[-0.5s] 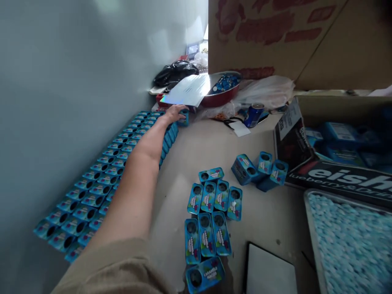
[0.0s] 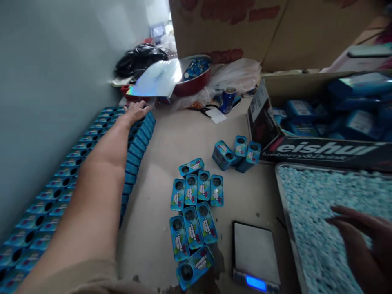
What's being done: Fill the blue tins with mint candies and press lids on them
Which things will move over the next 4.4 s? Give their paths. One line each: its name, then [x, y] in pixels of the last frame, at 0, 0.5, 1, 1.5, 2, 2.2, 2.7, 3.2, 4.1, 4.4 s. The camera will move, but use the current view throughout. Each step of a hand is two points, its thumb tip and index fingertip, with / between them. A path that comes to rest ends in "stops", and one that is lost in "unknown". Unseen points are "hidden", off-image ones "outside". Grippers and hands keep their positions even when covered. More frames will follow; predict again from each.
blue mint tin: [223, 155] [224, 155] [265, 202] [284, 263] [284, 263] [284, 263] [284, 263] [278, 245] [371, 283] [333, 251]
left hand: [154, 104]/[147, 109] [144, 118]/[132, 115] [116, 225]/[123, 209] outside/[150, 270] outside outside [252, 280]/[266, 267] [276, 252]/[272, 228] [336, 255]/[371, 265] [313, 238]/[330, 235]

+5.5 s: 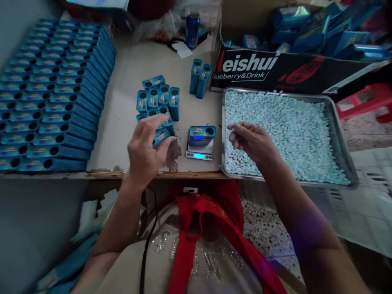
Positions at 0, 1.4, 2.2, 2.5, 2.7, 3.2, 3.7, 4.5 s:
blue mint tin: [202, 135] [207, 133] [86, 164] [82, 164] [82, 160] stops
blue mint tin: [160, 137] [160, 137] [169, 142] [190, 135] [205, 136] [207, 136] [207, 136] [218, 130]
handful of mint candies: hidden hidden hidden hidden hidden hidden [266, 138] [266, 120]
left hand: [174, 136]/[171, 119] [207, 141]/[211, 125] [90, 167]/[96, 157] [91, 163]/[92, 153] [97, 162]/[87, 144] [148, 145]/[150, 137] [182, 142]/[185, 132] [216, 137]/[216, 124]
right hand: [231, 124]/[229, 129] [229, 126]/[226, 125] [158, 152]/[168, 153] [191, 140]/[198, 143] [207, 140]/[211, 142] [232, 154]/[230, 138] [264, 127]/[262, 135] [274, 95]/[259, 117]

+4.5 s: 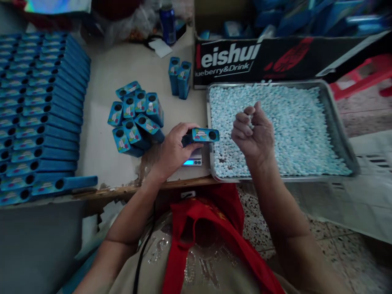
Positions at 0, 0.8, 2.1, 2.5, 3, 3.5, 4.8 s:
blue mint tin: [202, 136] [226, 128] [182, 149] [182, 149] [182, 149] [182, 149] [214, 139]
left hand: [202, 143]/[199, 129] [225, 136]/[222, 121] [131, 163]/[130, 158] [122, 159]/[120, 157] [131, 159]/[130, 157] [150, 154]/[148, 143] [202, 141]/[214, 132]
right hand: [254, 94]/[244, 118] [324, 70]/[274, 98] [228, 148]/[226, 142] [230, 143]/[234, 132] [227, 153]/[224, 150] [228, 146]/[230, 145] [230, 128]/[225, 131]

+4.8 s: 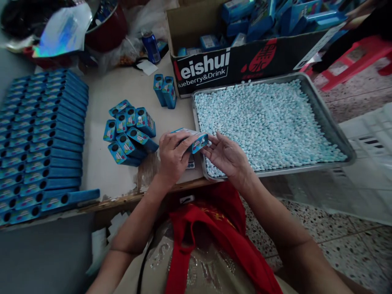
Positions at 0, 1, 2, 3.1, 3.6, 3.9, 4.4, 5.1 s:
blue mint tin: [197, 143] [174, 154] [179, 153] [181, 139] [178, 146] stops
left hand: [189, 145]/[199, 136] [162, 157]/[149, 143] [178, 157]/[177, 140] [184, 141]/[182, 131] [185, 153]/[179, 136] [158, 158]/[153, 143] [149, 165]/[143, 153] [154, 164]/[152, 155]
right hand: [215, 131]/[211, 133] [225, 135]/[223, 130] [221, 137]/[221, 132] [203, 137]/[202, 134] [200, 146]/[202, 140] [178, 138]/[188, 139] [182, 138]/[187, 135] [174, 144]/[179, 140]

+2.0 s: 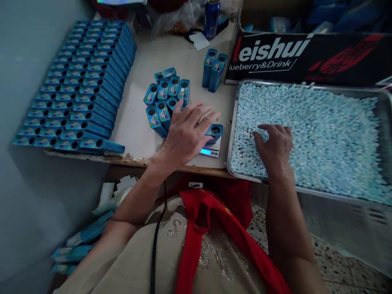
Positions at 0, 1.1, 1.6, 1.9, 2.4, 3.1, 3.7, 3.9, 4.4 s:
blue mint tin: [213, 132] [217, 120] [210, 127] [210, 129] [210, 129] [210, 129] [178, 111] [100, 115] [111, 138]
blue mint tin: [154, 119] [154, 119] [154, 119] [154, 119] [154, 119] [154, 119] [154, 119] [154, 119] [149, 135]
left hand: [209, 136]/[216, 118] [217, 124]/[221, 111] [212, 136]/[214, 117] [189, 131]/[190, 114] [177, 135]/[176, 121] [182, 136]/[184, 127] [181, 125]/[180, 98] [112, 121]/[104, 103] [122, 145]/[121, 130]
right hand: [255, 132]/[255, 128] [239, 126]/[239, 121] [234, 133]/[237, 127] [223, 114]/[229, 120] [222, 118]/[227, 116] [214, 120]/[220, 118] [229, 119]/[228, 119] [176, 123]/[169, 119] [158, 133]/[157, 131]

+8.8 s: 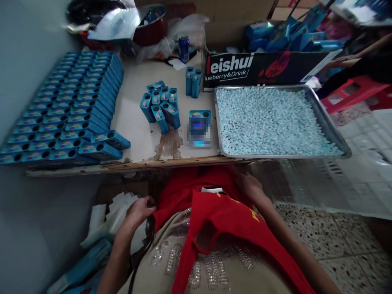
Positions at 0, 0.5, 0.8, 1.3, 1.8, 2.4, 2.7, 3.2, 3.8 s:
left hand: [150, 205]/[152, 203] [171, 174]/[172, 178] [160, 181]/[163, 176] [172, 155]/[175, 156] [176, 143]/[178, 144] [169, 135]/[173, 135] [173, 124]/[175, 118] [198, 126]/[202, 102] [191, 128]/[194, 106]
right hand: [237, 176]/[236, 175] [233, 157]/[230, 162] [230, 138]/[229, 129] [228, 134]/[229, 136] [230, 115]/[232, 119] [198, 110]/[202, 105] [233, 111]/[239, 111] [234, 108]/[231, 111] [224, 128]/[220, 126]

